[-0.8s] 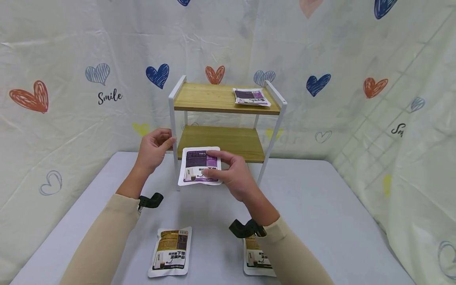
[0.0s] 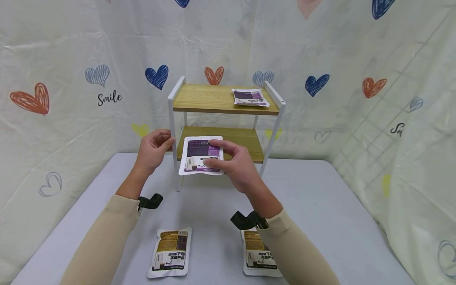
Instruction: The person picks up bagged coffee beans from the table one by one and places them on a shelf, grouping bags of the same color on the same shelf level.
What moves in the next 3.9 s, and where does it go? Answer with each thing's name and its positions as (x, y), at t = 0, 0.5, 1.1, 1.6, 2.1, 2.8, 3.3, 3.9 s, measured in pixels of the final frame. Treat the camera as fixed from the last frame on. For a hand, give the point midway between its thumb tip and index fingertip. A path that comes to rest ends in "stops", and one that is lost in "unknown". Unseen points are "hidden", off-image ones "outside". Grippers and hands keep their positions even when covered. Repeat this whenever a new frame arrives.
purple and white coffee bag: (202, 155) (203, 149) (202, 138) (201, 128) (199, 120) (199, 112) (199, 111) (200, 105)
right hand: (213, 152) (214, 146) (214, 134) (212, 125) (211, 115) (209, 112) (208, 111) (209, 107)

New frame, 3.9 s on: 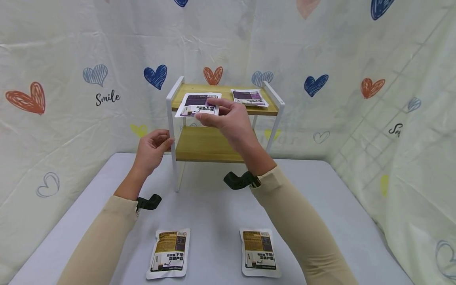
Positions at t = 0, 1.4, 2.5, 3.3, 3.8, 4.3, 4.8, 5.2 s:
right hand: (208, 107) (209, 103) (210, 104) (211, 104) (214, 118) (223, 139) (231, 156) (235, 171)

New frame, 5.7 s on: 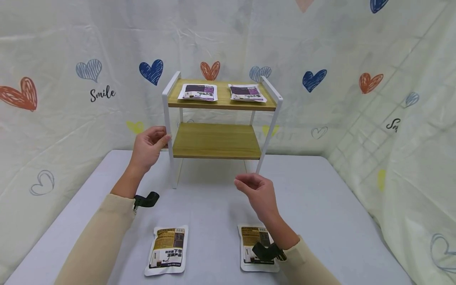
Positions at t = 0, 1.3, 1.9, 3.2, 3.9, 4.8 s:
right hand: (241, 180) (258, 203) (265, 216) (258, 238) stops

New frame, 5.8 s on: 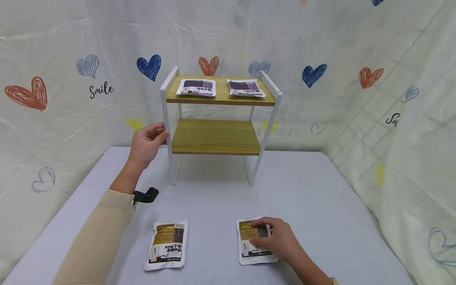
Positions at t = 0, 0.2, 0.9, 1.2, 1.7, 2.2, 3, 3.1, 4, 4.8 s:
yellow and white coffee bag: (256, 241) (256, 241) (254, 238) (254, 235) (250, 230) (245, 220) (240, 207) (240, 206) (240, 193) (241, 182)
right hand: (256, 235) (256, 235) (256, 233) (254, 230) (252, 224) (249, 215) (246, 202) (246, 200) (246, 190) (249, 180)

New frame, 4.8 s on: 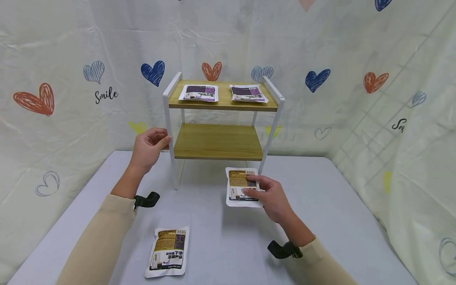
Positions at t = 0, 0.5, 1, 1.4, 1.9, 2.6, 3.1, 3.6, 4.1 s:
yellow and white coffee bag: (243, 188) (244, 182) (244, 177) (243, 174) (243, 171) (243, 167) (242, 164) stops
right hand: (251, 185) (251, 180) (251, 175) (251, 171) (251, 168) stops

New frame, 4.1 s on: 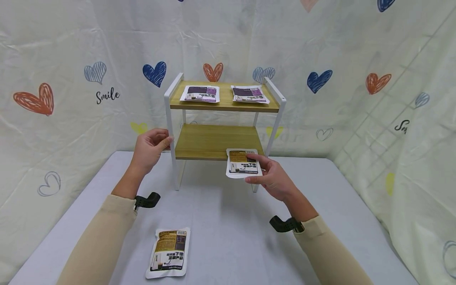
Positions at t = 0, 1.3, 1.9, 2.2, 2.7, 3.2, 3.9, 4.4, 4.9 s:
yellow and white coffee bag: (243, 163) (244, 159) (244, 157) (244, 155) (243, 154) (243, 152) (243, 149) (241, 147) (241, 145)
right hand: (252, 168) (253, 163) (253, 162) (253, 161) (252, 159) (252, 159) (251, 157) stops

